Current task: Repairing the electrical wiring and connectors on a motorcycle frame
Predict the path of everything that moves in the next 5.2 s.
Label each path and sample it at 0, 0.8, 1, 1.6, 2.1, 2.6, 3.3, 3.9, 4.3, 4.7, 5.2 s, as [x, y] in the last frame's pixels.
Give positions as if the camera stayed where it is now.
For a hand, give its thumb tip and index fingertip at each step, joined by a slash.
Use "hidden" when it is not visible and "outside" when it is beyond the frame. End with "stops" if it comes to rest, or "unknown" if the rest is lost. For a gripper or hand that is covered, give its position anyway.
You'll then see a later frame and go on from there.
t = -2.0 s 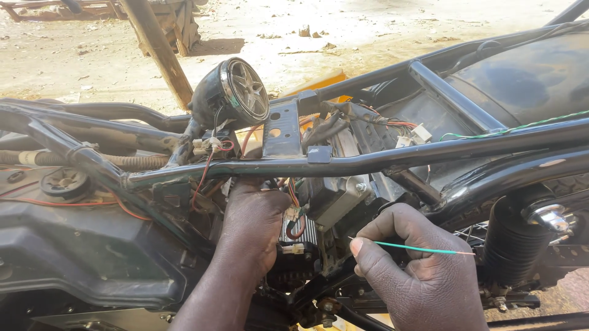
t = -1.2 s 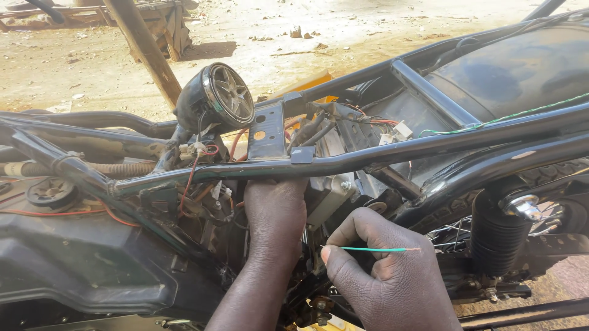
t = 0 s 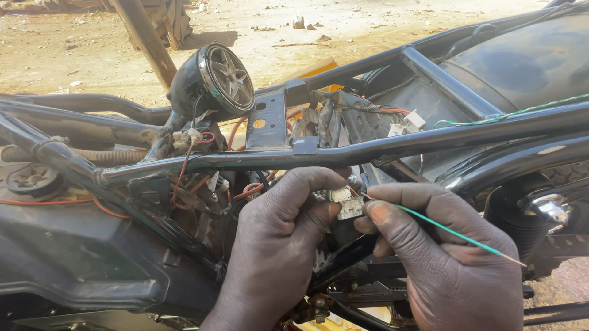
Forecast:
short green wire with stripped ends: [449, 231] [433, 228] [424, 233] [412, 236] [413, 229] [414, 218] [397, 246] [414, 221] [415, 222] [412, 224] [403, 231]
white plastic wiring connector: [343, 198] [341, 193] [341, 193] [341, 196] [341, 195] [340, 194] [338, 195] [338, 198] [334, 198] [330, 204] [330, 199]
left hand: [336, 206]/[343, 189] [337, 203]/[353, 184] [338, 202]/[354, 184] [338, 205]/[355, 186] [336, 206]/[352, 184] [336, 206]/[351, 185] [335, 206]/[352, 188] [333, 210]/[350, 189] [331, 207]/[352, 192] [333, 215]/[351, 197] [348, 205]/[351, 204]
right hand: [378, 203]/[374, 186] [367, 207]/[363, 191] [362, 203]/[362, 184] [358, 203]/[356, 186] [355, 201]/[356, 189] [354, 201]/[353, 193] [350, 206]/[354, 202] [355, 203]/[355, 209] [353, 202]/[355, 219] [347, 207]/[345, 221] [354, 206]/[355, 199]

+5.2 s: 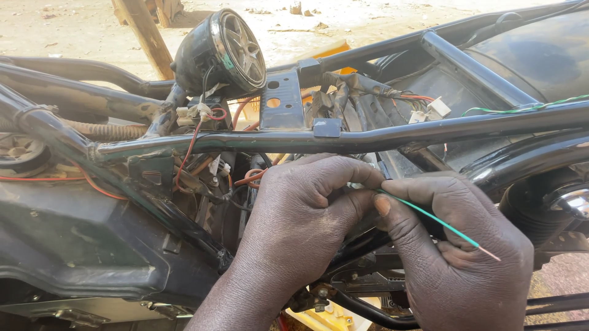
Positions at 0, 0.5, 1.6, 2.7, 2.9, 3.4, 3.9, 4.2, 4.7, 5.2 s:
short green wire with stripped ends: [438, 222] [445, 223] [435, 236] [429, 240] [430, 240] [432, 238] [454, 234] [445, 234] [443, 233] [442, 225]
left hand: [377, 193]/[380, 191] [360, 197]/[369, 177] [360, 198]/[372, 177] [359, 200]/[371, 184] stops
right hand: [383, 194]/[385, 186] [388, 195]/[385, 185] [380, 198]/[380, 204] [379, 200]/[377, 200] [375, 202]/[374, 204] [385, 205]/[384, 195] [391, 201]/[385, 192] [387, 202]/[382, 193] stops

